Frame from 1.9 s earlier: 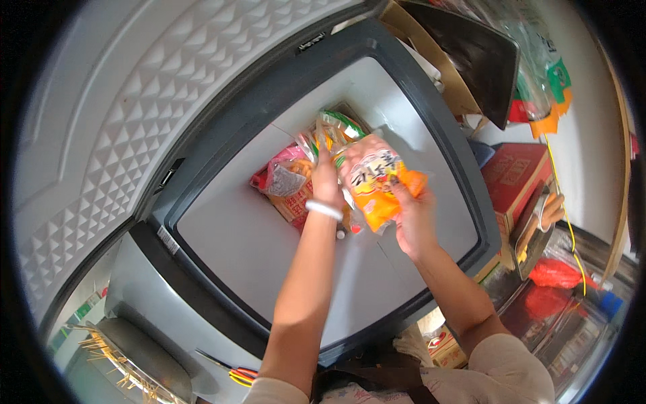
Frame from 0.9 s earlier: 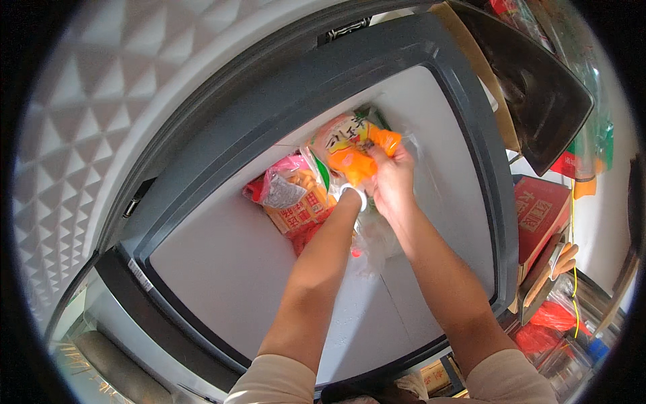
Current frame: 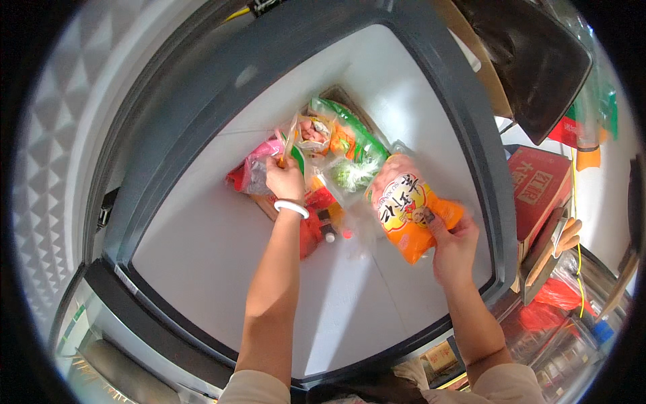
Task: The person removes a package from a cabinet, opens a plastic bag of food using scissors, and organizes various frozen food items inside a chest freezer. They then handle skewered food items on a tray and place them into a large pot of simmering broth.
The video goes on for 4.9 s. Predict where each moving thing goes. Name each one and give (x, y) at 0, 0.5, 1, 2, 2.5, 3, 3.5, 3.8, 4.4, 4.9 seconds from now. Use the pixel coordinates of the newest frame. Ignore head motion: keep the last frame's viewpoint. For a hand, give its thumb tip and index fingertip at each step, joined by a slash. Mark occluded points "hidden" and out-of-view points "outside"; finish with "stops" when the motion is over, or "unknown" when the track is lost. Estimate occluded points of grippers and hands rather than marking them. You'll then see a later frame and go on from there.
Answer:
orange bag of mini sausages: (411, 207) (372, 154) (421, 280) (423, 282) (422, 258) (388, 213) (367, 182) (358, 173) hidden hidden
clear bag of green vegetables: (355, 172) (355, 172) (355, 172) (362, 172) (360, 188) (302, 219) (288, 217) (316, 212) (354, 156) (355, 157)
left hand: (292, 153)/(283, 153) (347, 132)/(334, 113) (380, 242)/(386, 218) (357, 192)/(356, 183) (330, 185)/(333, 180) (266, 212)/(285, 198) (262, 226)/(272, 213) (291, 218)/(292, 216) (358, 179)/(354, 164) (342, 172)/(347, 155)
right hand: (429, 214)/(430, 203) (399, 162)/(402, 148) (444, 296)/(435, 283) (436, 291)/(434, 274) (436, 262)/(436, 246) (405, 215)/(399, 200) (369, 215)/(370, 185) (356, 284)/(351, 258) (463, 344)/(477, 320) (511, 327)/(515, 318)

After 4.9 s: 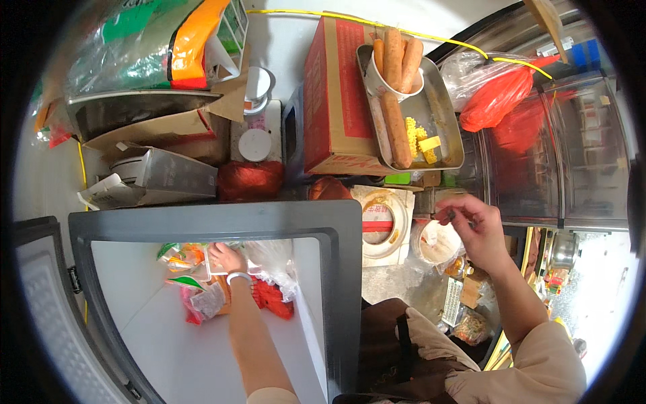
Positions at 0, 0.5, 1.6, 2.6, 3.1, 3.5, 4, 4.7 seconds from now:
gray chest freezer lid: (50, 313) (50, 313) hidden (226, 397) (206, 367) stops
scissors with red and yellow handles: hidden hidden outside outside outside outside (484, 297) (483, 231)
left hand: (231, 249)/(218, 241) (240, 254)/(228, 254) outside outside outside outside (492, 282)/(489, 277) (419, 145)/(409, 135)
right hand: (451, 216)/(440, 206) (453, 153)/(449, 143) unknown

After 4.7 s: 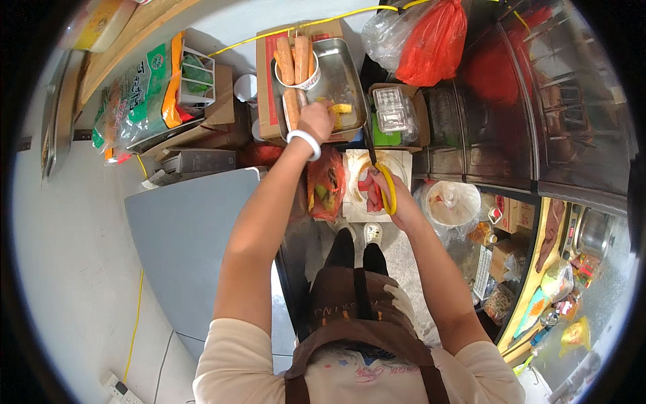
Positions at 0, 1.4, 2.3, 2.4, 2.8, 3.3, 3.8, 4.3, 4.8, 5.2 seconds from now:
scissors with red and yellow handles: (380, 177) (354, 147) (378, 118) (377, 114) (388, 128) (346, 190) (215, 251) (215, 257) stops
steel tray with sausages: (321, 89) (321, 89) (321, 89) (319, 90) (334, 100) (255, 193) (218, 307) (211, 320) stops
strip of yellow corn: hidden hidden hidden hidden hidden hidden hidden hidden (226, 307) (217, 317)
left hand: (336, 110)/(332, 103) (320, 104)/(318, 111) (270, 100)/(263, 94) (269, 106)/(266, 104) (299, 120)/(295, 120) (240, 238)/(233, 232) (231, 337)/(226, 337) (242, 303)/(237, 311) (233, 315)/(231, 314) (225, 321)/(219, 313)
right hand: (374, 173)/(368, 181) (348, 142)/(351, 160) (363, 121)/(381, 124) (364, 119)/(378, 119) (384, 131)/(393, 120) (336, 186)/(343, 174) (231, 249)/(222, 240) (71, 192)/(77, 182) (60, 95)/(67, 78) (66, 91)/(76, 70)

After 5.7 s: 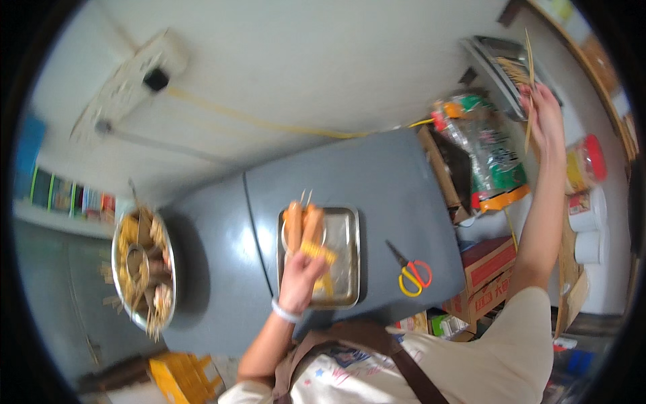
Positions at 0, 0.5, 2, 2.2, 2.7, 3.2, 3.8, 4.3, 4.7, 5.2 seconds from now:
bamboo skewer: (529, 101) (350, 295) (344, 313) (343, 312) (363, 321) (364, 303) (350, 302) (347, 308) (347, 308) (385, 279)
bamboo skewer: (531, 76) (351, 281) (342, 296) (340, 294) (373, 294) (372, 288) (359, 288) (353, 292) (353, 289) (388, 270)
strip of yellow corn: (319, 251) (309, 258) (325, 291) (326, 293) (355, 310) (362, 304) (351, 306) (348, 311) (347, 309) (385, 281)
strip of yellow corn: hidden hidden hidden hidden (314, 279) (318, 277) (324, 274) (326, 286) (333, 291) (381, 262)
left hand: (322, 257)/(324, 249) (310, 263)/(315, 254) (316, 289)/(324, 286) (317, 288)/(323, 288) (353, 303)/(362, 304) (319, 278)/(317, 275) (317, 273)/(324, 265) (319, 277)/(330, 277) (324, 284)/(337, 281) (324, 276)/(321, 271)
right hand: (529, 86)/(524, 84) (370, 309)/(375, 304) (354, 322)/(367, 317) (352, 321)/(359, 314) (369, 322)/(376, 318) (373, 315)/(378, 311) (364, 317)/(368, 313) (363, 320)/(367, 315) (359, 317)/(363, 314) (392, 293)/(394, 290)

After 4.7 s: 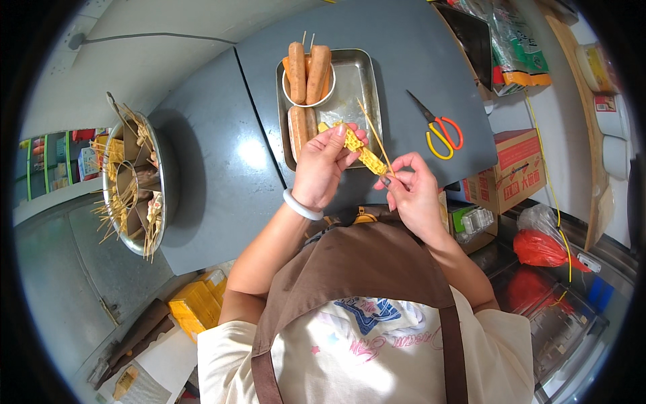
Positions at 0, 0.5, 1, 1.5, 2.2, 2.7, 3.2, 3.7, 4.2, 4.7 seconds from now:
bamboo skewer: (371, 162) (409, 138) stops
bamboo skewer: (376, 138) (411, 128) (397, 140) (381, 153) (380, 151) (373, 158) (369, 157) (376, 151) (386, 146) (383, 146)
strip of yellow corn: (372, 162) (410, 141) (409, 130) stops
strip of yellow corn: (351, 139) (402, 119) (403, 111) stops
strip of yellow corn: (343, 140) (343, 140) (359, 130) (348, 113) (361, 123) (358, 131) (356, 132) (384, 156) (393, 151) (390, 152)
short strip of yellow corn: (323, 127) (323, 127) (323, 127) (323, 127) (323, 127) (323, 127) (323, 127) (323, 127) (352, 118) (380, 111)
left hand: (340, 127)/(355, 126) (337, 134)/(332, 128) (348, 139)/(339, 134) (350, 115)/(353, 112) (352, 120)/(365, 120) (343, 116)/(354, 121) (342, 118)/(345, 108) (378, 146)/(382, 136) (332, 127)/(333, 123) (350, 117)/(352, 111)
right hand: (387, 175)/(393, 170) (418, 157)/(421, 153) (412, 172)/(409, 169) (402, 182)/(395, 178) (400, 177)/(392, 176) (388, 178)/(381, 184) (383, 177)/(376, 186) (384, 173)/(375, 183) (396, 173)/(387, 180) (395, 174)/(388, 180)

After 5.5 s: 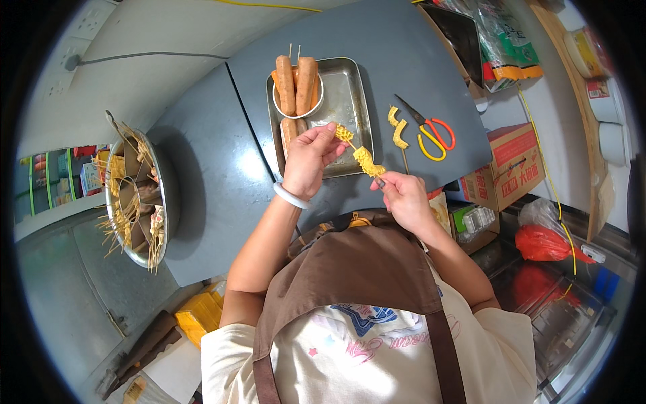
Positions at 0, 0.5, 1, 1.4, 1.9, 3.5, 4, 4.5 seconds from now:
bamboo skewer: (402, 145) (402, 145) (399, 134) (363, 136) (136, 267) (142, 249) hidden hidden
bamboo skewer: (365, 161) (365, 163) (410, 133) (380, 140) (138, 261) (147, 248) hidden hidden
strip of yellow corn: (399, 134) (399, 134) (397, 134) (366, 138) (138, 264) hidden hidden hidden
strip of yellow corn: (393, 115) (393, 115) (391, 114) (357, 108) (125, 258) hidden hidden hidden
strip of yellow corn: (367, 163) (367, 163) (409, 133) (379, 144) (136, 259) hidden hidden hidden
short strip of yellow corn: (343, 133) (354, 145) (404, 115) (363, 131) (115, 260) hidden hidden hidden
left hand: (331, 127)/(338, 132) (340, 134)/(350, 139) (290, 197)/(289, 185) (198, 253)/(194, 247) (164, 265)/(154, 254) (144, 258)/(140, 255) (140, 291)/(129, 295) (306, 190)/(311, 180)
right hand: (385, 182)/(378, 187) (377, 182)/(369, 186) (402, 155)/(406, 155) (360, 165)/(360, 164) (152, 281)/(145, 274) (190, 288)/(179, 283) (317, 210)/(315, 201) (402, 231)/(403, 225)

